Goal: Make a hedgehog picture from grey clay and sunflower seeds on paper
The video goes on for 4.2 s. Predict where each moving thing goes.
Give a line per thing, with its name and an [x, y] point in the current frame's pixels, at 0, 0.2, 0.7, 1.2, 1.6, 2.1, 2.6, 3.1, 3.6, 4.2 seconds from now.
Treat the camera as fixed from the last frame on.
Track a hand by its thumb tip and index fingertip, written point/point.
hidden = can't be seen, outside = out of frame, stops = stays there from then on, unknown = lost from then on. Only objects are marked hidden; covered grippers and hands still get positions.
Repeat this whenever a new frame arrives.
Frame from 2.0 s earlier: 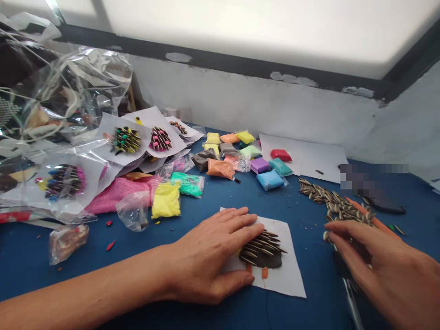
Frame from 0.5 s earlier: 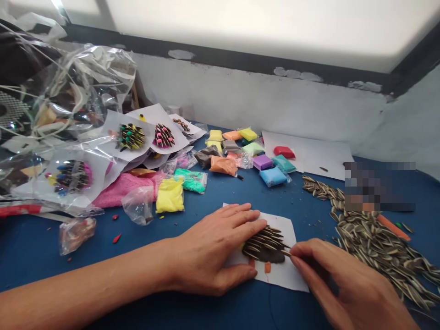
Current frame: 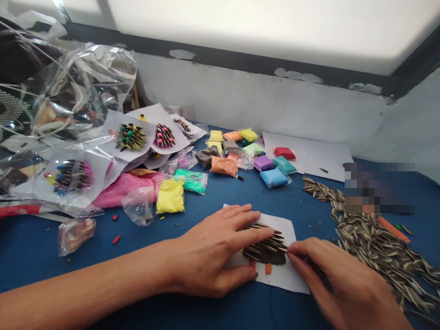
striped sunflower seed: hidden hidden hidden hidden [320, 226] [313, 229] [317, 226] [310, 237] [303, 241] [297, 244]
left hand: [254, 277]/[276, 234] [253, 278]/[275, 236] [253, 278]/[275, 236] [253, 277]/[274, 230] [254, 276]/[274, 229] [254, 277]/[272, 230] [252, 277]/[273, 231] [252, 276]/[274, 231] [248, 276]/[276, 227] [269, 281]/[282, 223]
right hand: [294, 257]/[288, 256] [292, 258]/[286, 257] [290, 257]/[283, 255] [353, 234]/[341, 230] [333, 231]/[322, 224] [319, 229]/[311, 230] [324, 230]/[314, 230] [313, 242]/[298, 231] [312, 248]/[297, 238] [305, 249]/[300, 249]

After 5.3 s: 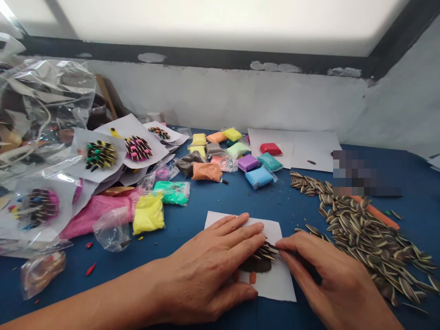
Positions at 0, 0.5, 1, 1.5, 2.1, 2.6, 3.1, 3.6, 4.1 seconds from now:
striped sunflower seed: [272, 246] [271, 246] [271, 247] [275, 245] [267, 257] [266, 258] [267, 260] hidden hidden
right hand: [284, 254]/[274, 248] [284, 254]/[275, 252] [282, 251]/[274, 249] [288, 255]/[282, 251] [281, 267]/[272, 266] [278, 267]/[271, 271] [278, 270]/[272, 268] [288, 269]/[284, 267] [290, 265]/[281, 261]

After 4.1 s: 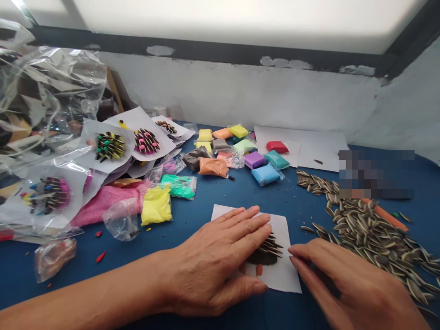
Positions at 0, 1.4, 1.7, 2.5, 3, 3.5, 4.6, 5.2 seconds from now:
left hand: [265, 291]/[277, 230] [263, 298]/[275, 242] [263, 299]/[276, 242] [262, 301]/[275, 244] [262, 295]/[265, 222] [242, 289]/[250, 225] [232, 277]/[244, 227] [231, 278]/[245, 228]
right hand: [298, 261]/[289, 257] [287, 248]/[283, 247] [293, 256]/[291, 259] [285, 255]/[281, 258] [315, 241]/[308, 241] [334, 240]/[329, 235] [310, 230]/[305, 234] [312, 234]/[309, 238]

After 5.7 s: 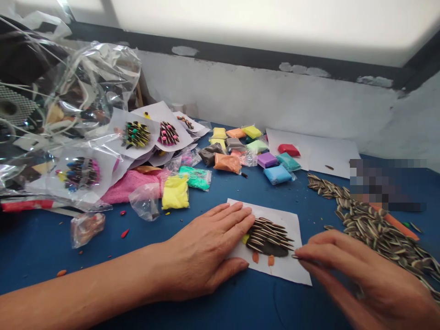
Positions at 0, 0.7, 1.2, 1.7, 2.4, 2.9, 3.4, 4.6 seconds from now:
striped sunflower seed: [297, 257] [271, 244] [269, 241] hidden hidden hidden hidden hidden
striped sunflower seed: hidden hidden hidden hidden [326, 221] hidden hidden [286, 249]
right hand: [311, 261]/[299, 258] [281, 251]/[273, 251] [284, 252]/[271, 251] [287, 253]/[279, 250] [332, 225]/[326, 225] [327, 240]/[319, 246] [332, 252]/[314, 232] [303, 261]/[290, 259]

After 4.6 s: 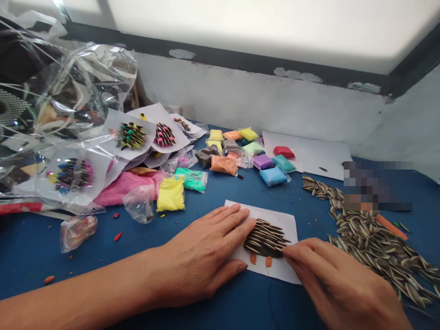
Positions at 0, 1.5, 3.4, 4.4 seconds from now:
striped sunflower seed: hidden [331, 242] [296, 256] [265, 249]
left hand: [243, 265]/[257, 222] [243, 264]/[260, 224] [243, 268]/[257, 224] [248, 276]/[257, 225]
right hand: [297, 261]/[285, 260] [331, 234]/[335, 240] [307, 261]/[304, 256] [274, 253]/[270, 254]

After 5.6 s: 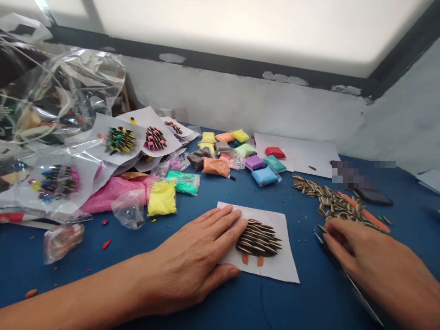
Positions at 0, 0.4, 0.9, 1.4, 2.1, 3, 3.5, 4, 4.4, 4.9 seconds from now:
striped sunflower seed: [322, 229] [312, 227] hidden hidden [274, 257] [268, 253] hidden hidden hidden hidden
left hand: [237, 271]/[248, 224] [237, 270]/[251, 225] [240, 272]/[248, 224] [239, 271]/[249, 224] [238, 271]/[250, 225] [238, 271]/[249, 225] [238, 271]/[250, 225] [241, 273]/[254, 223] [244, 273]/[265, 218] [243, 274]/[264, 219]
right hand: [323, 228]/[332, 245] [316, 230]/[311, 228] [326, 259]/[321, 257] [320, 256]/[311, 249] [292, 266]/[281, 265] [284, 262]/[271, 265] [286, 262]/[282, 261] [320, 239]/[314, 237] [312, 240]/[304, 242] [342, 225]/[328, 227]

